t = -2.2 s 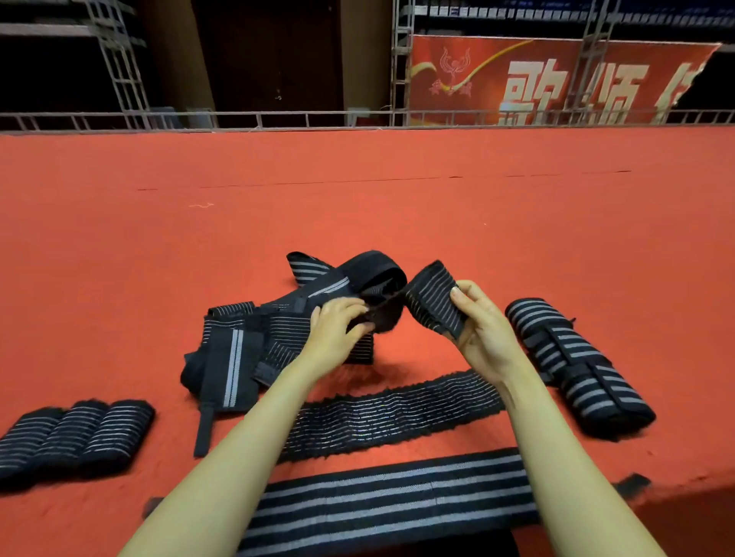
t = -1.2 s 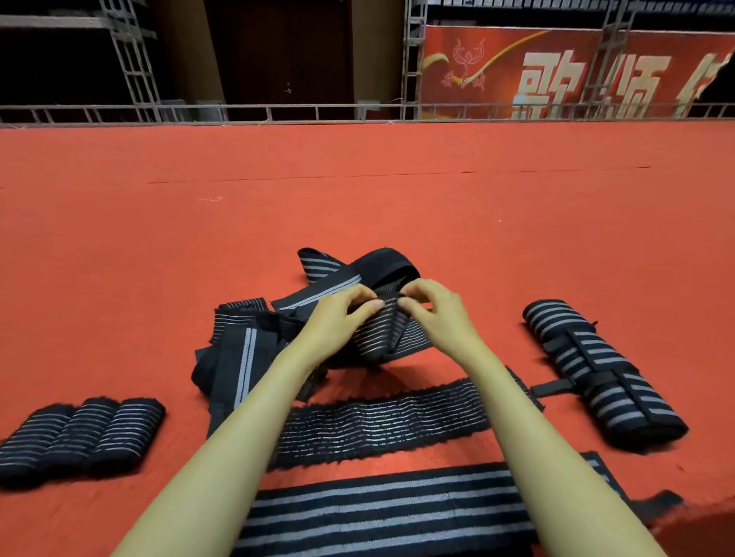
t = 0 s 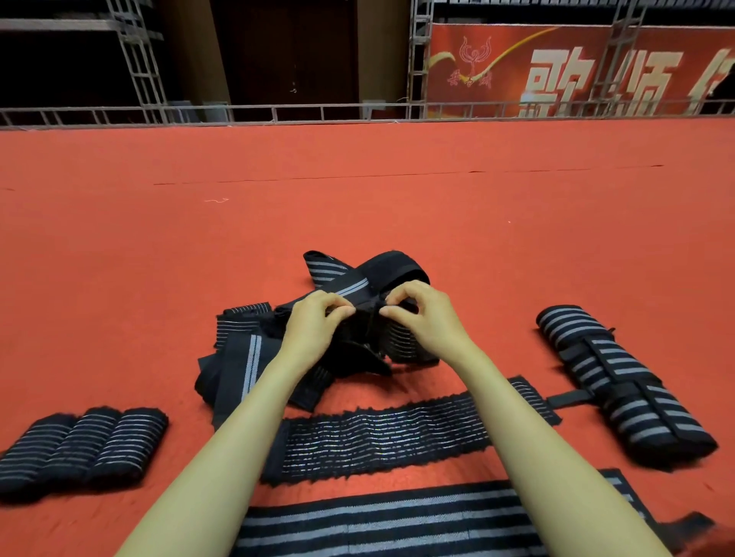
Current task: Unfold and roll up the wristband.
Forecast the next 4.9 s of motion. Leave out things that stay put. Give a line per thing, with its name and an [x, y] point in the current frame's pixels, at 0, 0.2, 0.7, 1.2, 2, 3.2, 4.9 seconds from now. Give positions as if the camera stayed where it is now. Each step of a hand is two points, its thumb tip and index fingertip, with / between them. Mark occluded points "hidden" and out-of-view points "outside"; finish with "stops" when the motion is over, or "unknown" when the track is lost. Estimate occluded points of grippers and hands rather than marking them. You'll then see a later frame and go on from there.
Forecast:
black pinstriped wristband with velcro patch: [397, 333] [435, 327] [410, 332] [356, 386] [395, 422] [401, 426] [394, 442]
left hand: [351, 306]/[353, 308] [300, 307]/[297, 302] [393, 300]/[397, 292] [264, 368]/[264, 363] [274, 436]/[271, 425] [290, 440]/[269, 430] [266, 448]/[261, 432]
right hand: [383, 310]/[390, 308] [446, 285]/[454, 289] [415, 314]/[419, 308] [460, 383]/[457, 378] [484, 375]/[493, 364] [522, 406]/[538, 375] [533, 423]/[544, 402]

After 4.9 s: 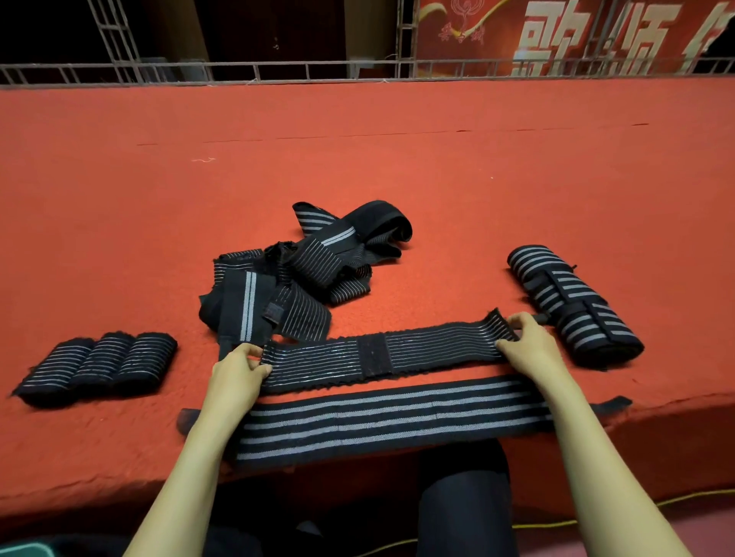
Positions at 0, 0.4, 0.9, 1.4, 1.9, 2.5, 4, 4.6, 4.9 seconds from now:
black pinstriped wristband with velcro patch: [377, 356] [376, 355] [376, 356] [385, 352] [400, 349] [414, 347] [436, 343] [433, 346] [399, 351]
left hand: [266, 362]/[261, 351] [268, 361]/[261, 350] [266, 360]/[267, 359] [268, 370]/[269, 353] [285, 371]/[291, 358] [306, 367]/[306, 346] [344, 357]/[352, 345] [351, 362]/[335, 344] [351, 356]/[335, 342]
right hand: [496, 338]/[506, 322] [488, 333]/[498, 330] [405, 340]/[410, 331] [293, 374]/[290, 363] [326, 365]/[324, 352] [336, 357]/[340, 362] [367, 357]/[366, 359] [329, 327]/[340, 322] [368, 295]/[379, 284]

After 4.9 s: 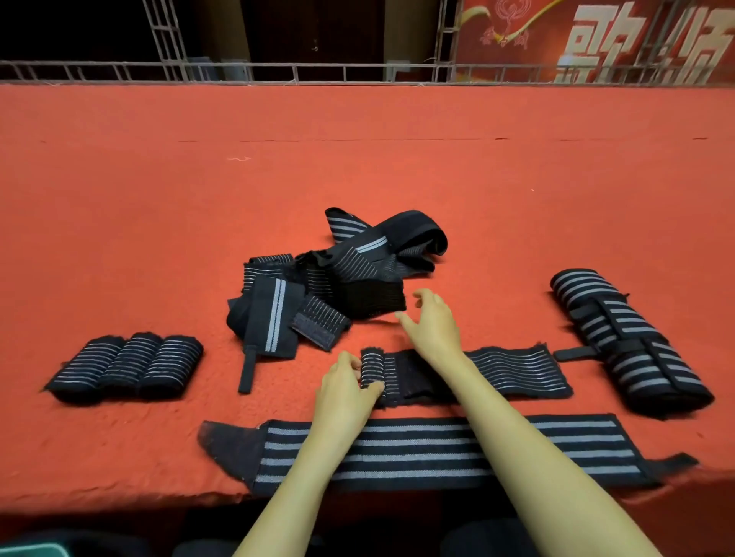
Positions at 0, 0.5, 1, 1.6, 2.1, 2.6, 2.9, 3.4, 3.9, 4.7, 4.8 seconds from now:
black pinstriped wristband with velcro patch: [431, 377] [426, 385] [434, 385] [375, 387] [365, 376] [377, 377] [391, 375] [395, 375] [375, 381] [400, 378] [399, 379]
left hand: [378, 378]/[363, 361] [317, 389]/[306, 371] [334, 389]/[349, 380] [348, 392]/[329, 365] [331, 374]/[313, 363] [360, 374]/[352, 359] [366, 393]/[380, 372] [374, 376]/[367, 366] [342, 383]/[336, 368] [368, 388]/[370, 370] [373, 389]/[365, 365]
right hand: [400, 312]/[411, 301] [341, 408]/[341, 382] [364, 409]/[364, 383] [374, 411]/[376, 386] [356, 401]/[363, 370] [382, 401]/[387, 380] [397, 397]/[406, 381] [397, 399]/[408, 381] [396, 399]/[403, 379] [435, 359]/[456, 346] [432, 362]/[452, 347]

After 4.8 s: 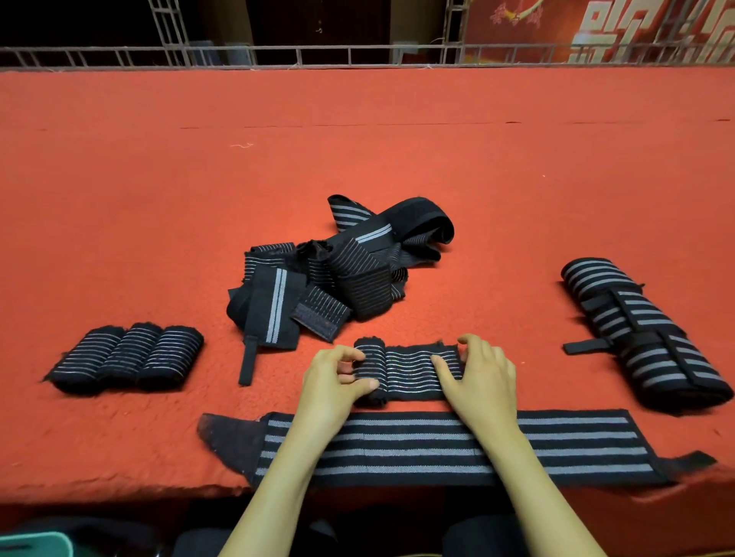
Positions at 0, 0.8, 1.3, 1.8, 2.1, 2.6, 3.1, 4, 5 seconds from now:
black pinstriped wristband with velcro patch: [402, 371] [396, 371] [404, 370] [435, 357] [429, 355] [438, 358] [427, 362] [124, 334] [89, 351]
left hand: [375, 381]/[367, 357] [374, 369]/[362, 347] [391, 379]/[390, 352] [459, 383]/[449, 356] [422, 367]/[405, 333] [424, 364]/[433, 323] [423, 370]/[416, 325] [117, 335]/[96, 334] [229, 319]/[228, 309]
right hand: [436, 354]/[457, 338] [421, 362]/[430, 338] [427, 361]/[434, 343] [444, 342]/[439, 339] [433, 365]/[433, 327] [439, 361]/[438, 319] [432, 368]/[429, 325] [132, 357]/[149, 300] [245, 324]/[243, 303]

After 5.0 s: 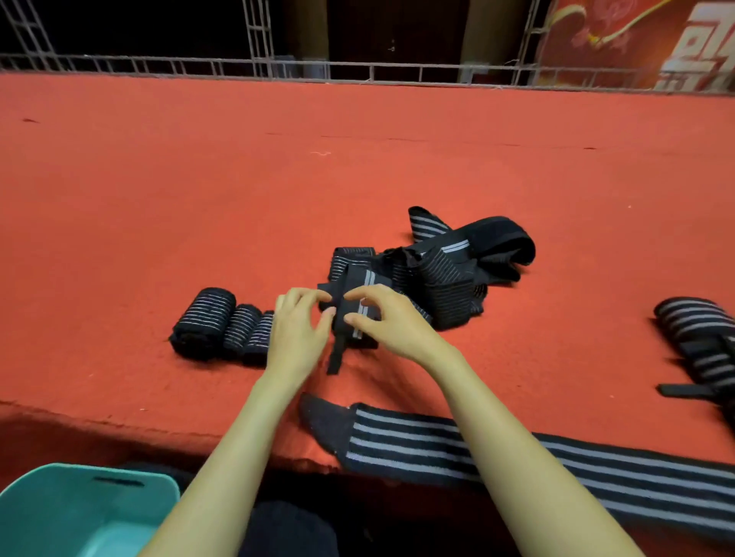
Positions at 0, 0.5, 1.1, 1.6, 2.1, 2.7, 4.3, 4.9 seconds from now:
black pinstriped wristband: [446, 289] [446, 289] [476, 295] [478, 317] [495, 331] [512, 337] [512, 384] [540, 392]
left hand: [329, 310]/[329, 301] [411, 304]/[402, 270] [406, 310]/[394, 290] [497, 364]/[490, 330] [454, 314]/[442, 284] [447, 309]/[452, 302] [395, 364]/[389, 332] [395, 366]/[399, 348]
right hand: [347, 317]/[344, 297] [438, 291]/[454, 250] [554, 291]/[546, 283] [543, 362]/[541, 365] [572, 355]/[576, 347] [598, 359]/[609, 340] [619, 341]/[626, 352] [642, 397]/[652, 359]

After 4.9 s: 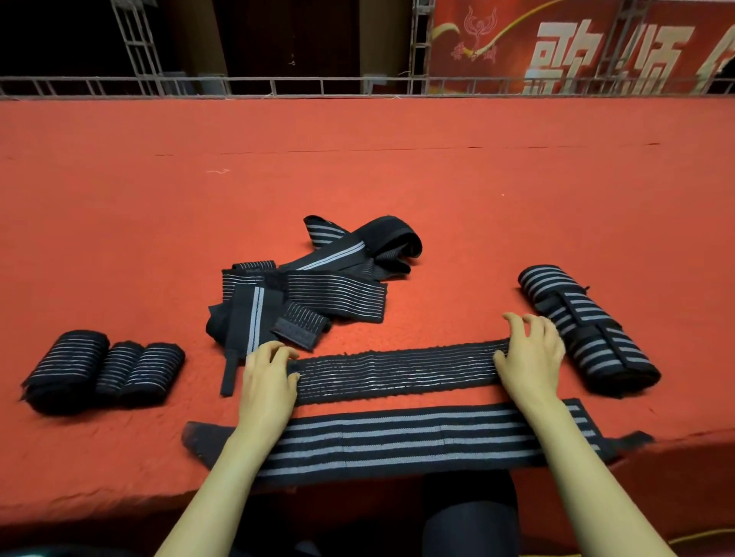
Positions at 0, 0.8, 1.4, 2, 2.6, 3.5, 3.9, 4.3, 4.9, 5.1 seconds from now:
black pinstriped wristband with velcro patch: [310, 291] [310, 291] [293, 283] [399, 283] [412, 345] [398, 360] [384, 359] [380, 363] [391, 343] [394, 356]
left hand: [292, 376]/[294, 357] [304, 328]/[297, 303] [301, 327]/[295, 308] [301, 330]/[292, 312] [383, 336]/[412, 303] [379, 370]/[349, 370] [291, 340]/[287, 340] [286, 364]/[300, 337] [279, 350]/[285, 354] [283, 363]/[282, 347]
right hand: [505, 356]/[509, 323] [336, 315]/[343, 285] [289, 294]/[302, 264] [396, 258]/[392, 253] [424, 360]/[412, 368] [434, 378]/[435, 368] [436, 369]/[438, 366] [451, 378]/[440, 352] [506, 304]/[503, 297] [511, 309]/[520, 293]

